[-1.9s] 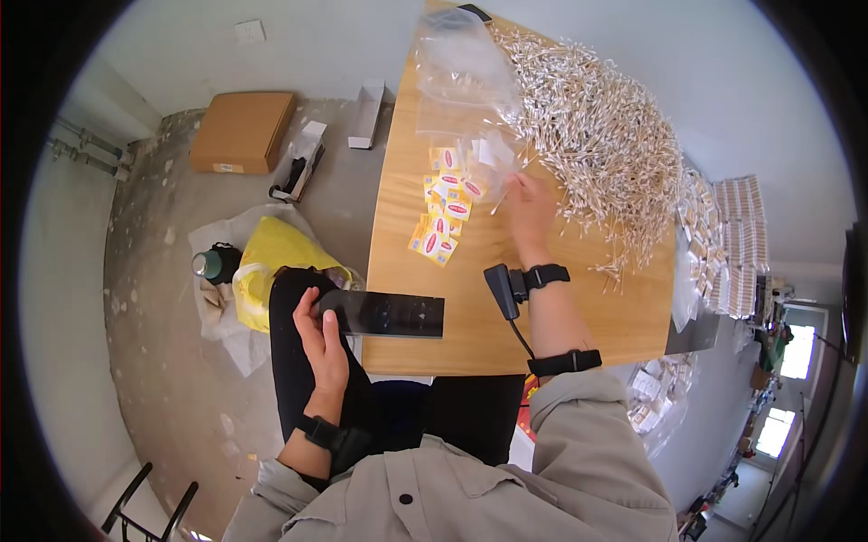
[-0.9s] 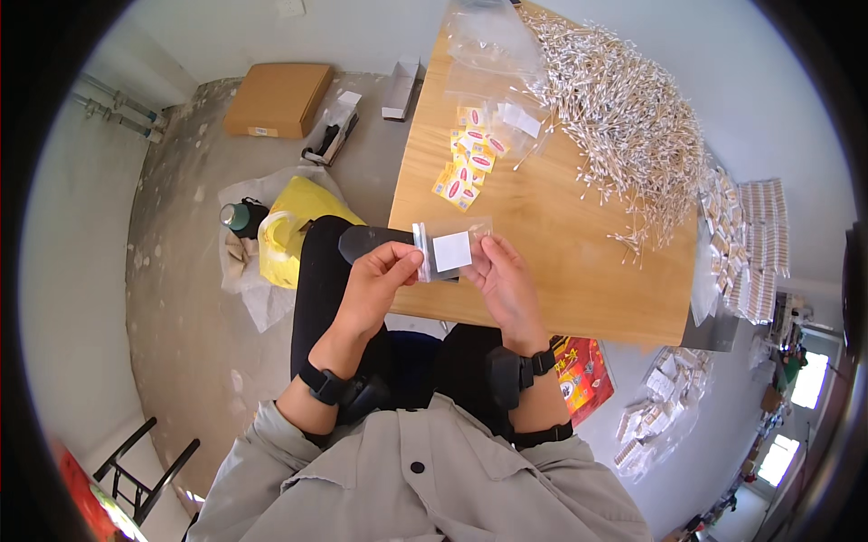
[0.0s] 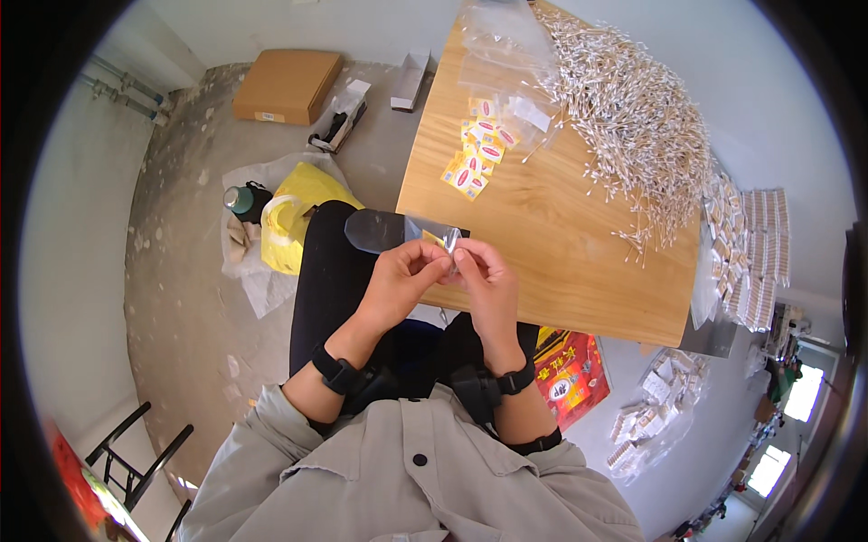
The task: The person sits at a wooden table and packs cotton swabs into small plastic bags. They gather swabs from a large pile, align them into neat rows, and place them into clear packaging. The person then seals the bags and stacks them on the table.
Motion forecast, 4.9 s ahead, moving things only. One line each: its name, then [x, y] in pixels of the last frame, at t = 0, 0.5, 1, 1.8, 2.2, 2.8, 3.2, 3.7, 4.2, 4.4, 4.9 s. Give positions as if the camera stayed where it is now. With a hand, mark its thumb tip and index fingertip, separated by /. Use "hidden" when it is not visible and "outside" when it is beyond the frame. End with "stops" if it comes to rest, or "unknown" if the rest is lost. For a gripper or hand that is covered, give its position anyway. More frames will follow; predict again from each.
small clear plastic bag: [434, 240] [426, 232] [428, 248] [425, 251] [429, 253] [430, 252] [402, 272] [399, 280] [328, 242] [336, 235] [373, 232]
yellow label card: [434, 240] [420, 236] [421, 251] [414, 250] [414, 252] [433, 249] [416, 269] [406, 277] [444, 258] stops
left hand: [446, 262]/[447, 264] [455, 274]/[451, 271] [426, 243]/[432, 248] [419, 244]/[414, 247] [421, 249]/[412, 253] [404, 240]/[398, 247] [405, 296]/[401, 219] [408, 306]/[415, 250] [334, 262]/[332, 214] [340, 256]/[344, 208] [373, 254]/[390, 207]
right hand: [463, 250]/[456, 248] [462, 256]/[460, 249] [450, 260]/[449, 251] [448, 263]/[441, 259] [444, 258]/[445, 256] [445, 255]/[447, 258] [428, 271]/[432, 270] [411, 277]/[416, 273] [457, 259]/[458, 260] stops

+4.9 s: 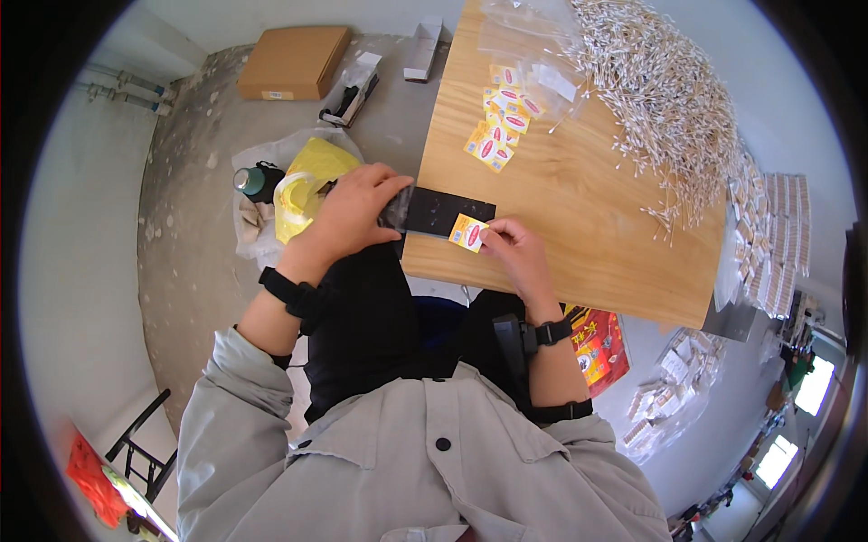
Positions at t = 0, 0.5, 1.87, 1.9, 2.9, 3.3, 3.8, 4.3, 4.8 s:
yellow label card: [469, 233] [493, 178] [493, 156] stops
bunch of cotton swabs: hidden hidden [597, 158] [593, 161] [579, 162] stops
left hand: [393, 231]/[410, 181] [433, 262]/[444, 215] [515, 223]/[513, 180] [514, 223]/[513, 180] [513, 224]/[513, 180] [514, 224]/[514, 180] [513, 228]/[513, 183] [517, 229]/[514, 189] [522, 229]/[518, 188]
right hand: [483, 231]/[481, 232] [505, 181]/[499, 186] [597, 167]/[608, 156] [594, 170]/[604, 158] [570, 190]/[576, 174] [570, 192]/[577, 173] [572, 193]/[577, 174] stops

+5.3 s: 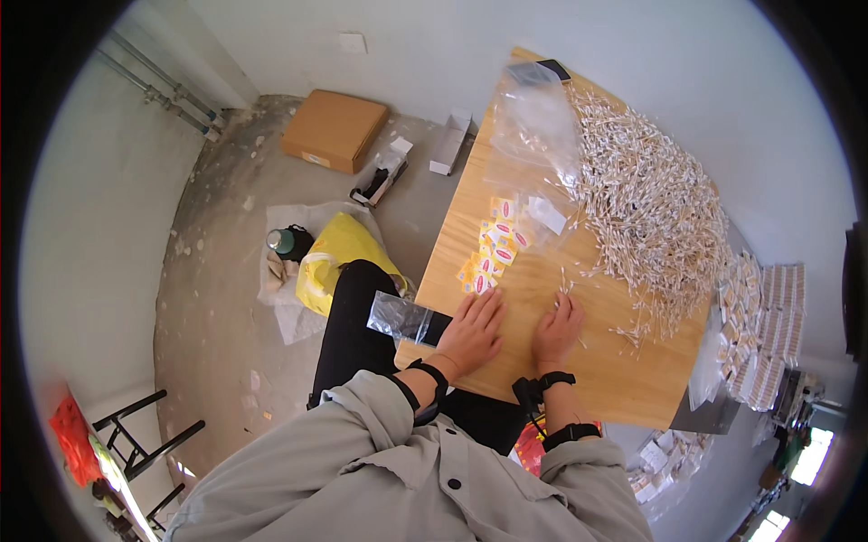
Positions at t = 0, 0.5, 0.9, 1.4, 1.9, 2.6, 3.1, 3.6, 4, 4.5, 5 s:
bunch of cotton swabs: [564, 286] [566, 285] [566, 286] [561, 302] [529, 307] [523, 309] [514, 322] [516, 330] [521, 338] [523, 323] [516, 333]
right hand: [556, 313]/[561, 294] [557, 314]/[562, 294] [556, 314]/[561, 294] [554, 312]/[570, 296] [531, 319]/[539, 309] [555, 331]/[560, 328] [536, 306]/[541, 296] [524, 340]/[530, 332] [558, 333]/[564, 320] [541, 322]/[547, 316] [539, 325]/[543, 313]

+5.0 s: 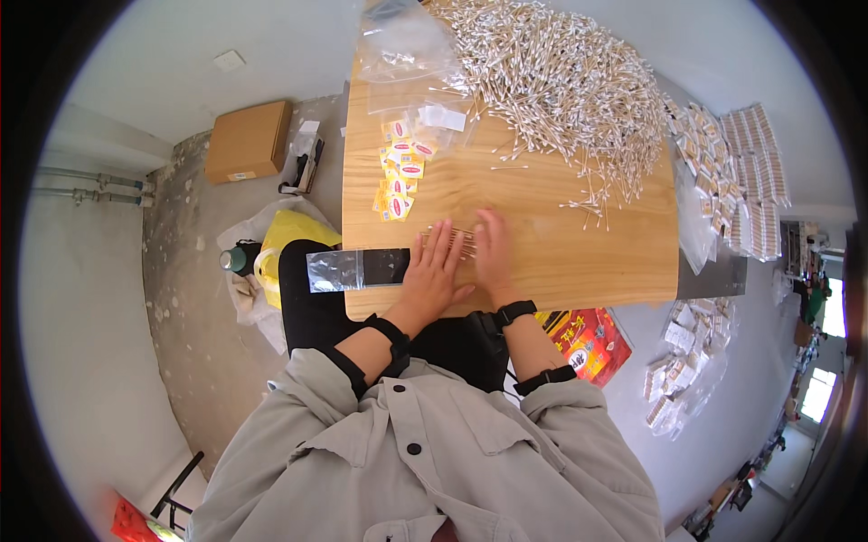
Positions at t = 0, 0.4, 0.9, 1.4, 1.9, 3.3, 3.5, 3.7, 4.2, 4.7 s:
small bunch of cotton swabs: hidden hidden hidden hidden [509, 171] [462, 213] [468, 194] [473, 187] [460, 189] [456, 217]
left hand: [469, 283]/[456, 231] [464, 270]/[452, 222] [456, 259]/[443, 214] [455, 278]/[445, 230] [463, 282]/[444, 236] [466, 281]/[446, 234] unknown
right hand: [481, 227]/[480, 215] [486, 223]/[479, 209] [505, 221]/[491, 205] [474, 224]/[467, 210] [511, 182]/[514, 176] [472, 206]/[468, 197] [481, 199]/[483, 195] [487, 190]/[491, 187] [464, 195]/[468, 190] [468, 209]/[466, 206]

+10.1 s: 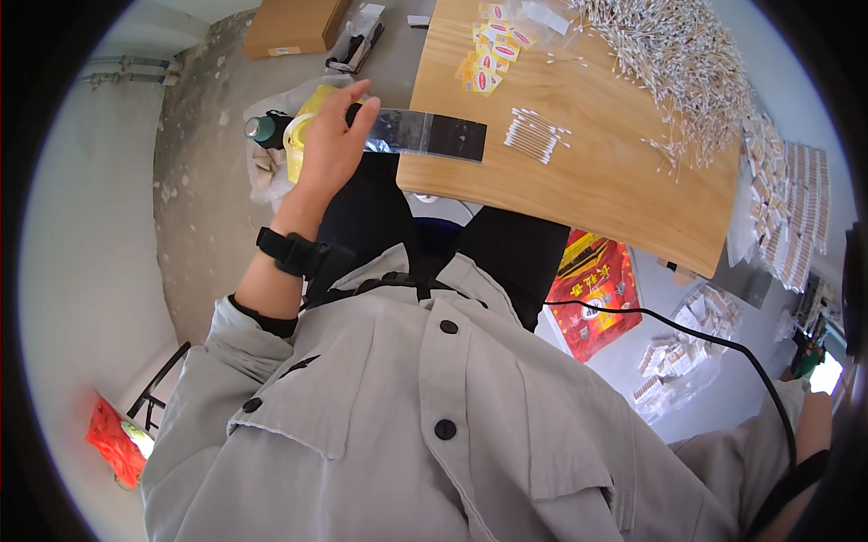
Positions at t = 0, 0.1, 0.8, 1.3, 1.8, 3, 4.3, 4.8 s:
bunch of cotton swabs: [533, 135] [533, 135] [539, 139] [538, 143] [523, 147] [480, 143] [457, 139] [457, 138]
small bunch of cotton swabs: [541, 122] [541, 122] [548, 126] [543, 130] [527, 135] [483, 131] [459, 127] [458, 126]
left hand: [373, 104]/[365, 85] [383, 107]/[377, 91] [521, 172]/[523, 110] [531, 176]/[529, 117] [519, 173]/[514, 123] [483, 176]/[471, 118] [422, 148]/[409, 135] [426, 143]/[414, 130]
right hand: [517, 226]/[505, 190] [519, 226]/[506, 188] [627, 164]/[618, 146] [575, 125]/[565, 107] [571, 128]/[558, 114] [510, 122]/[501, 107] [496, 124]/[494, 88] [492, 115]/[491, 87]

